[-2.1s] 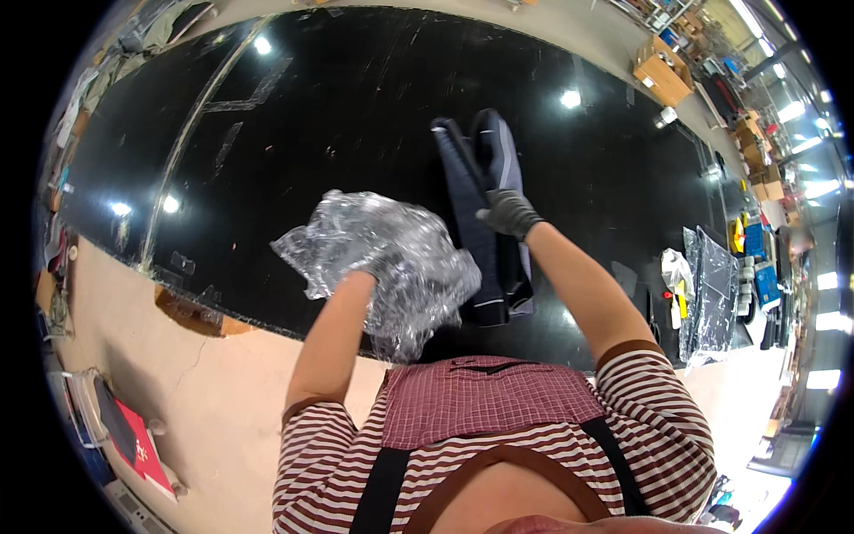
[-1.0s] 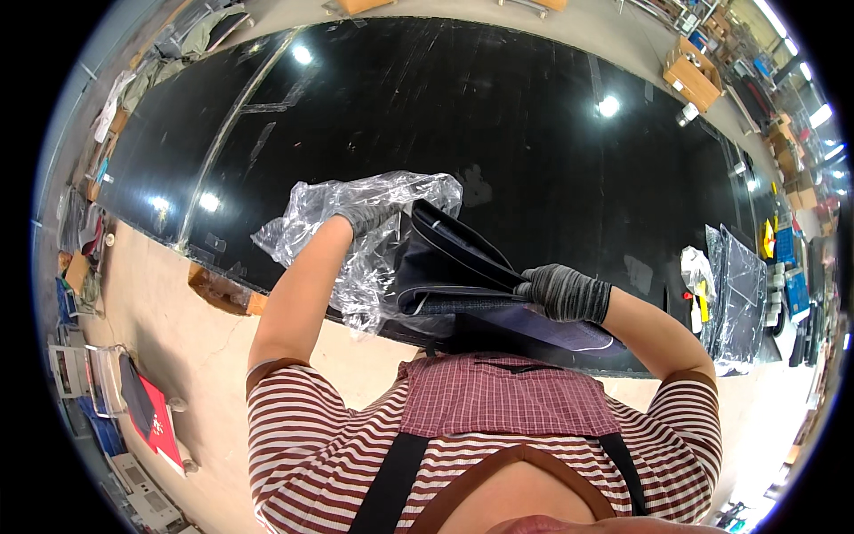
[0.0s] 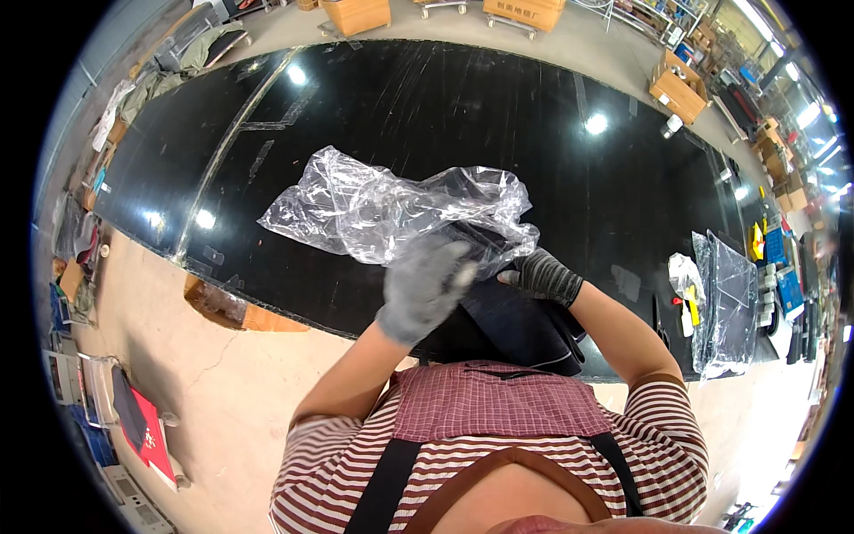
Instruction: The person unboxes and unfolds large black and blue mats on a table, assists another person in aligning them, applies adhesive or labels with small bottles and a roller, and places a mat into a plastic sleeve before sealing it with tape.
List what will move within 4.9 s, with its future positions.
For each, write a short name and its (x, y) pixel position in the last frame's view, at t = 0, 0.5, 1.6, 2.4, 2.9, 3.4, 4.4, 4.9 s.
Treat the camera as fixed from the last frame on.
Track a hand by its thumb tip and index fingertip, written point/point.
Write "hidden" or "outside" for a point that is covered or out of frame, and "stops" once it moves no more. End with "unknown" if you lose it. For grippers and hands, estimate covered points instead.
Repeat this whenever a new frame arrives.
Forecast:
folded dark blue mat: (500, 291) (491, 266) (478, 239) (491, 240) (489, 238) (502, 239) (482, 255) (478, 247)
clear plastic sleeve: (398, 211) (405, 213) (448, 177) (496, 155) (490, 176) (513, 172) (489, 206) (489, 203)
left hand: (477, 274)/(461, 239) (423, 295)/(417, 285) (565, 275)/(583, 255) (421, 195)/(422, 184) (423, 230)/(418, 223) (449, 216)/(454, 199) (389, 233)/(393, 221) (387, 234)/(391, 224)
right hand: (502, 278)/(498, 263) (495, 249)/(498, 241) (495, 254)/(492, 226) (498, 230)/(515, 222) (502, 233)/(515, 219) (510, 225)/(529, 220) (555, 284)/(560, 262) (570, 264)/(569, 264)

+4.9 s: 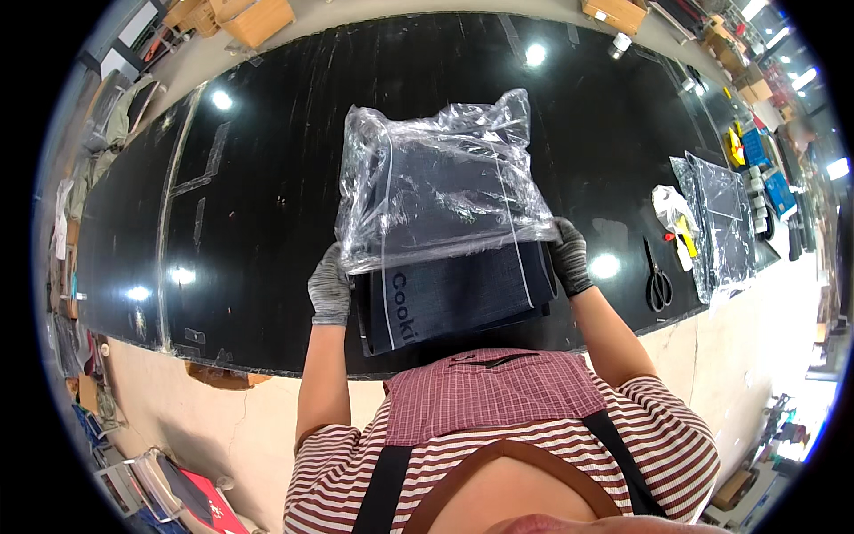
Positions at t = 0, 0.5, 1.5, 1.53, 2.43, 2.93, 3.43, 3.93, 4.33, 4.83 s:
folded dark blue mat: (443, 238) (430, 250) (440, 179) (449, 176) (438, 180) (443, 178) (436, 190) (424, 172) (424, 185) (496, 214)
clear plastic sleeve: (440, 187) (422, 206) (443, 183) (451, 180) (441, 193) (445, 189) (441, 202) (428, 182) (423, 195) (494, 222)
left hand: (343, 258)/(344, 246) (351, 291)/(356, 290) (373, 258)/(380, 261) (383, 264)/(387, 271) (377, 321)/(376, 321) (430, 314)/(433, 286) (370, 268)/(363, 265) (376, 261)/(378, 262) (364, 288)/(372, 289) (402, 293)/(406, 299)
right hand: (546, 229)/(545, 228) (540, 266)/(534, 261) (561, 217)/(559, 225) (565, 225)/(565, 233) (466, 268)/(466, 271) (493, 277)/(496, 282) (575, 199)/(578, 189) (529, 191)/(533, 199) (507, 209)/(513, 223) (570, 263)/(564, 279)

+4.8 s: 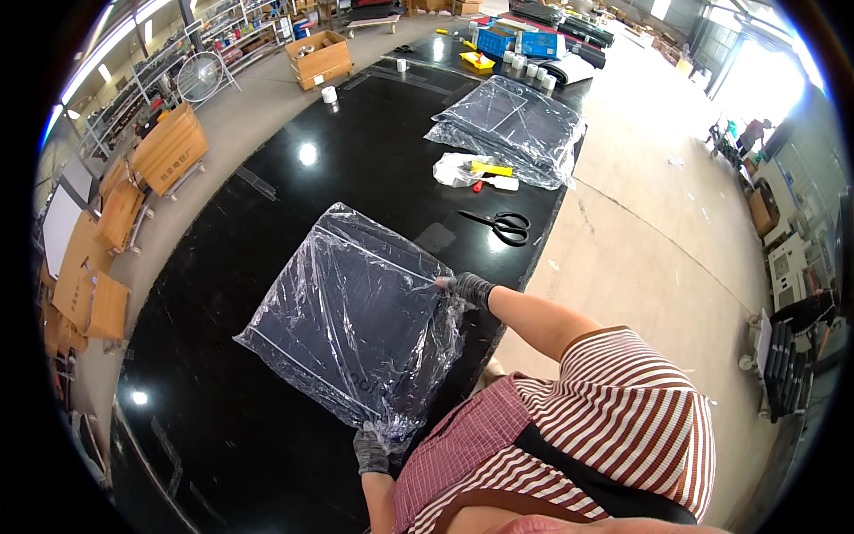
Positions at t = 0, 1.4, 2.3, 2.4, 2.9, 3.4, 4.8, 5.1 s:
folded dark blue mat: (354, 314) (413, 191) stops
clear plastic sleeve: (358, 320) (422, 183) stops
red tape dispenser with clear tape roll: hidden hidden (564, 49) (564, 49) (564, 49) (554, 53) (524, 177) (446, 243)
left hand: (363, 422)/(371, 423) (565, 135)/(561, 126) (547, 94)/(543, 89) (560, 88)/(556, 84) (575, 94)/(568, 90) (603, 117)/(597, 118) (662, 294)/(661, 297) (640, 315)/(640, 314)
right hand: (437, 285)/(448, 297) (678, 319)/(676, 322) (628, 120)/(623, 121) (624, 117)/(620, 125) (586, 59)/(584, 58) (553, 56)/(550, 53) (514, 181)/(503, 184) (437, 241)/(431, 234)

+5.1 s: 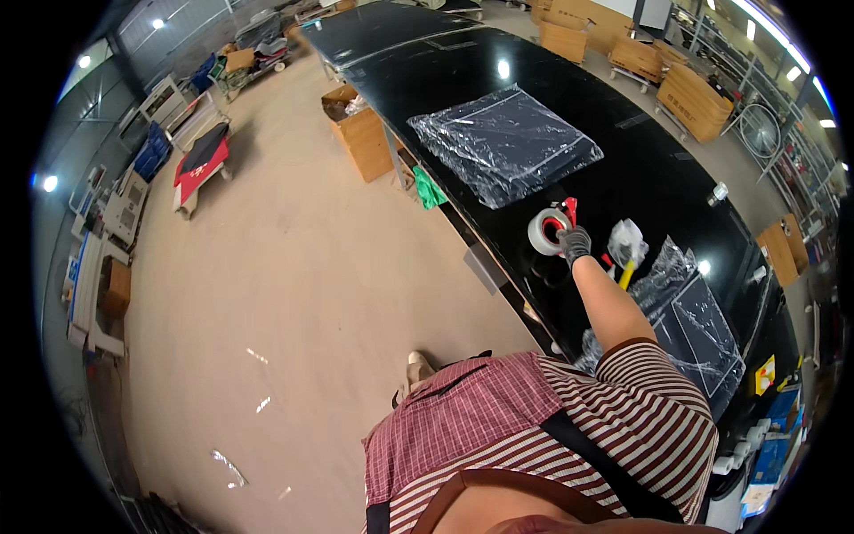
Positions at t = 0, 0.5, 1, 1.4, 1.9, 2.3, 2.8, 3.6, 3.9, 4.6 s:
folded dark blue mat: (510, 142) (510, 142) (501, 141) (504, 151) (500, 149) (486, 158) stops
clear plastic sleeve: (506, 144) (506, 144) (496, 152) (503, 168) (500, 172) (484, 190) (478, 166) stops
red tape dispenser with clear tape roll: (551, 228) (542, 215) (546, 212) (546, 212) (546, 212) (547, 213) (534, 226) (434, 194) (442, 204) (442, 214)
left hand: (379, 458)/(381, 462) (290, 221)/(292, 216) (414, 169)/(435, 157) (421, 156)/(427, 155) (414, 154)/(421, 157) (382, 165)/(392, 161) (411, 166)/(419, 169) (406, 171)/(411, 177) (383, 142)/(378, 146) (392, 149)/(385, 150)
right hand: (556, 229)/(566, 234) (543, 221)/(549, 214) (495, 237)/(494, 225) (498, 251)/(502, 249) (489, 250)/(491, 248) (522, 232)/(539, 230) (536, 231)/(550, 229) (425, 221)/(453, 200) (441, 230)/(462, 206) (435, 239)/(462, 221)

